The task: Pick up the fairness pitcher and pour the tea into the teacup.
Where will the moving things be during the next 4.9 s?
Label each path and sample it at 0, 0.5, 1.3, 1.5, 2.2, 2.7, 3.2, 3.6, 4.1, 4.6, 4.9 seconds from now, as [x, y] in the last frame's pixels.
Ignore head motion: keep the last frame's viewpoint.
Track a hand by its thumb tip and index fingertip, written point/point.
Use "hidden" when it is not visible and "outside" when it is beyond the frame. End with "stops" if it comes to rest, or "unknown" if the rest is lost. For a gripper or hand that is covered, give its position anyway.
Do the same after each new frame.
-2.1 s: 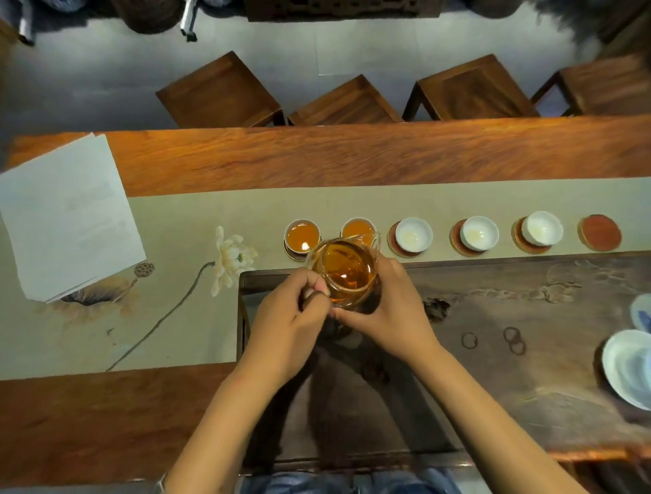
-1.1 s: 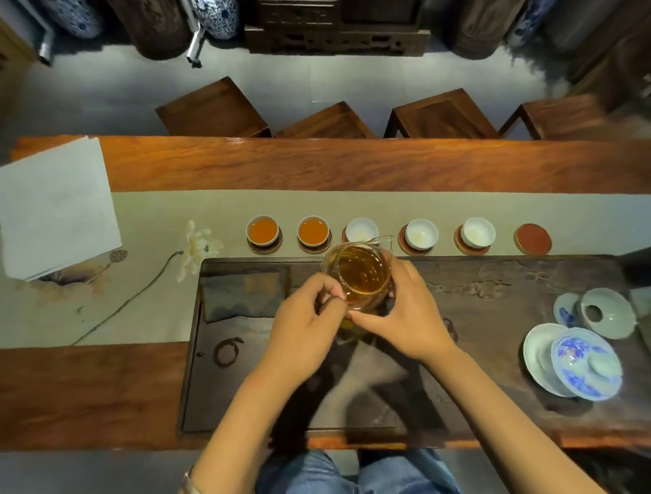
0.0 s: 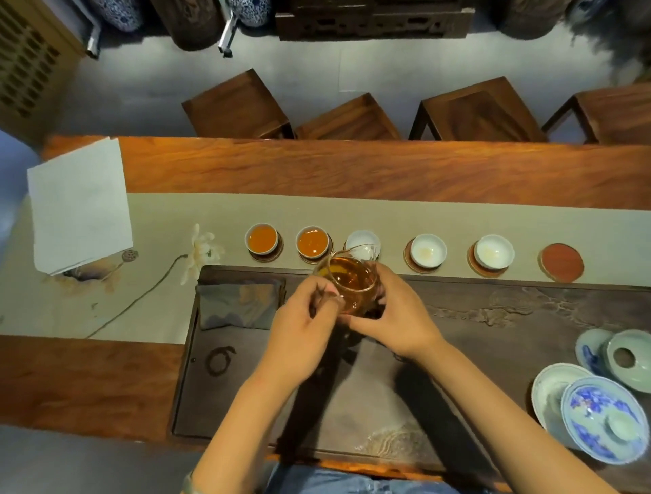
glass fairness pitcher: [349, 282] [334, 266] [333, 257] stops
left hand: [337, 297]/[344, 298] [325, 272]/[331, 272] [325, 259]/[329, 257] [324, 258]/[328, 257] [326, 256]/[329, 255] [325, 257]/[328, 257] [327, 256]/[330, 257] stops
right hand: [334, 316]/[350, 265] [319, 297]/[333, 256] [313, 281]/[329, 243] [313, 283]/[332, 245] [314, 280]/[329, 249] [314, 283]/[329, 252] [314, 282]/[330, 252] [314, 282]/[328, 251] [317, 279]/[331, 255] stops

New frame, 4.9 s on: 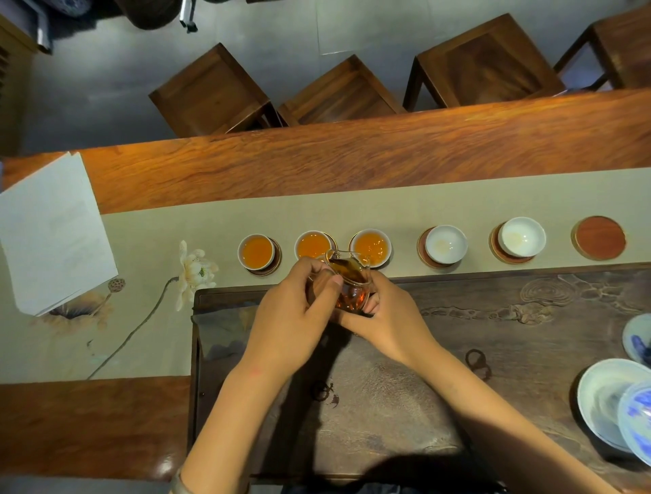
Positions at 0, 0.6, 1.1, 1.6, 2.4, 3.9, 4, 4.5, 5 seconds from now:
glass fairness pitcher: [346, 282] [346, 282] [346, 283] [349, 286] [382, 347] [503, 327] [493, 324] [464, 288] [455, 276]
left hand: [336, 277]/[336, 279] [337, 277]/[335, 278] [337, 282]/[336, 281] [337, 303]/[341, 310] [361, 376]/[366, 389] [504, 352]/[511, 364] [494, 345]/[496, 357] [465, 296]/[467, 300] [453, 276]/[454, 278]
right hand: [325, 309]/[335, 269] [323, 311]/[335, 269] [327, 316]/[340, 276] [334, 324]/[352, 267] [357, 386]/[389, 309] [483, 372]/[475, 291] [475, 368]/[479, 292] [456, 332]/[455, 265] [439, 314]/[447, 264]

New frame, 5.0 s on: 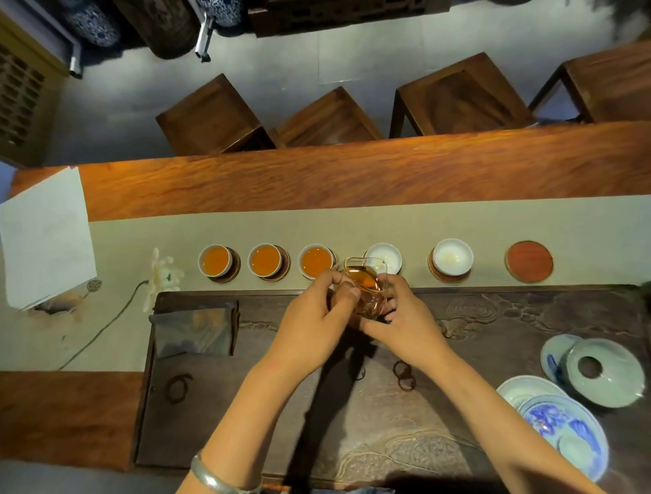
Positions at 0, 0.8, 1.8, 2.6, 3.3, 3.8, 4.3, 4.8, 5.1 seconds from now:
left hand: [353, 287]/[357, 289] [351, 285]/[353, 281] [353, 285]/[355, 280] [353, 282]/[354, 278] [354, 280]/[356, 278] [356, 275]/[357, 272] [363, 271]/[360, 268] stops
right hand: [347, 321]/[367, 278] [344, 314]/[365, 281] [343, 316]/[362, 281] [344, 313]/[360, 282] [344, 314]/[358, 282] [347, 311]/[359, 278] stops

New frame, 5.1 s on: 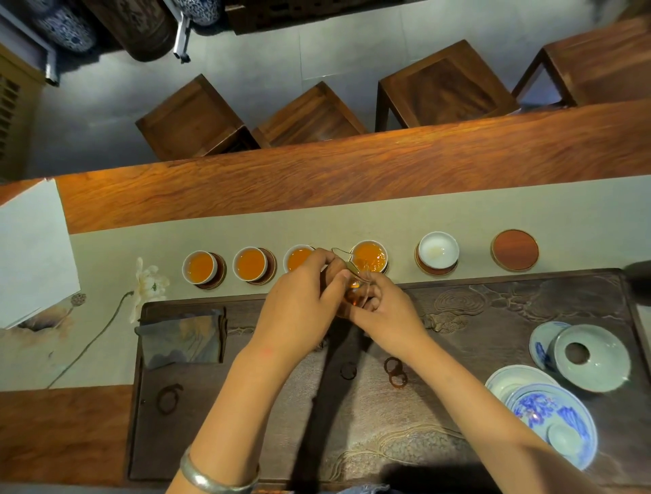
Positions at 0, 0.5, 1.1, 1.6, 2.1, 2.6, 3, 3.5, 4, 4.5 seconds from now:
glass fairness pitcher: [350, 280] [352, 286] [384, 286] [414, 318] [400, 327] [402, 315] [430, 295] [439, 280] [439, 275] [440, 271]
left hand: [347, 269]/[343, 268] [349, 291]/[348, 286] [373, 309]/[382, 312] [399, 339]/[405, 345] [384, 346]/[391, 353] [390, 332]/[398, 337] [425, 305]/[435, 313] [435, 277]/[444, 285] [437, 272]/[442, 279] [439, 270]/[440, 270]
right hand: [330, 307]/[348, 274] [331, 322]/[354, 273] [374, 324]/[402, 256] [394, 360]/[429, 282] [382, 362]/[425, 291] [389, 352]/[426, 276] [414, 329]/[435, 270] [419, 312]/[441, 267] [424, 311]/[436, 260] [424, 302]/[437, 262]

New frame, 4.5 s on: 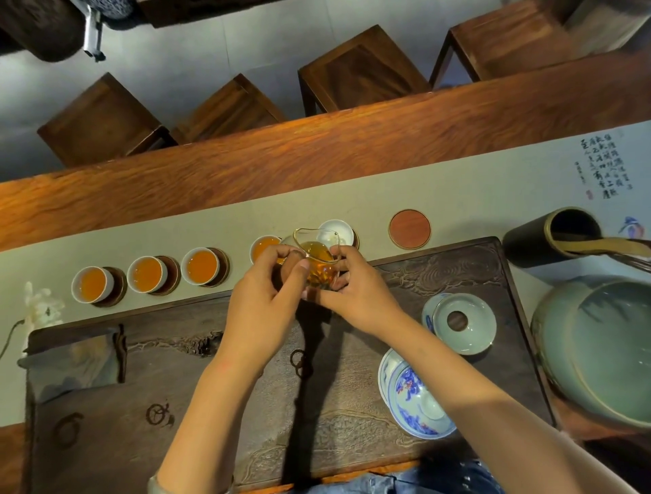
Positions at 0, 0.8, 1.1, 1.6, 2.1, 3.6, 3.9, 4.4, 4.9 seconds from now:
glass fairness pitcher: [313, 260] [317, 256] [318, 256] [316, 254] [314, 255] [320, 243] [322, 243] stops
left hand: [303, 260]/[308, 259] [307, 246]/[309, 248] [311, 245]/[313, 243] [309, 242]/[311, 241] [308, 238]/[310, 237] [319, 218]/[322, 216] [323, 216]/[327, 215] [323, 214]/[325, 215] [330, 210]/[333, 211]
right hand: [299, 293]/[323, 250] [297, 285]/[318, 253] [299, 285]/[318, 256] [294, 281]/[312, 257] [293, 279]/[309, 256] [302, 266]/[310, 250] [305, 264]/[313, 250] [302, 265]/[309, 252] [306, 256]/[315, 248]

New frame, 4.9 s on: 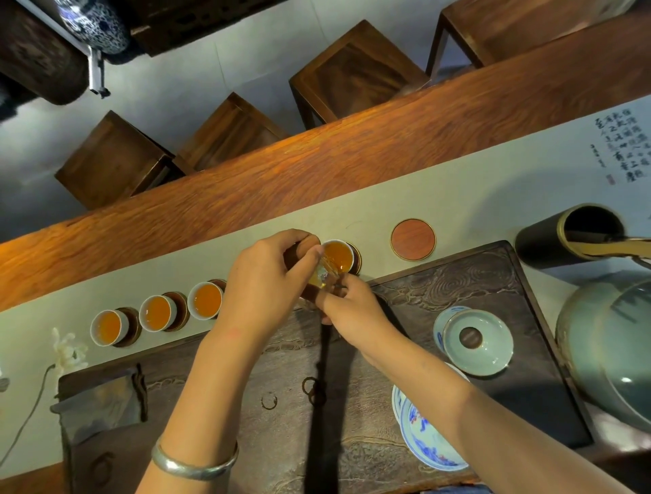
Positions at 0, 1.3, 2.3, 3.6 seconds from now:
glass fairness pitcher: [319, 271] [302, 307] [139, 443] outside
left hand: [318, 243]/[322, 242] [285, 336]/[283, 338] outside outside
right hand: [303, 287]/[313, 274] [293, 350]/[321, 279] [158, 475]/[166, 371] outside/[75, 460]

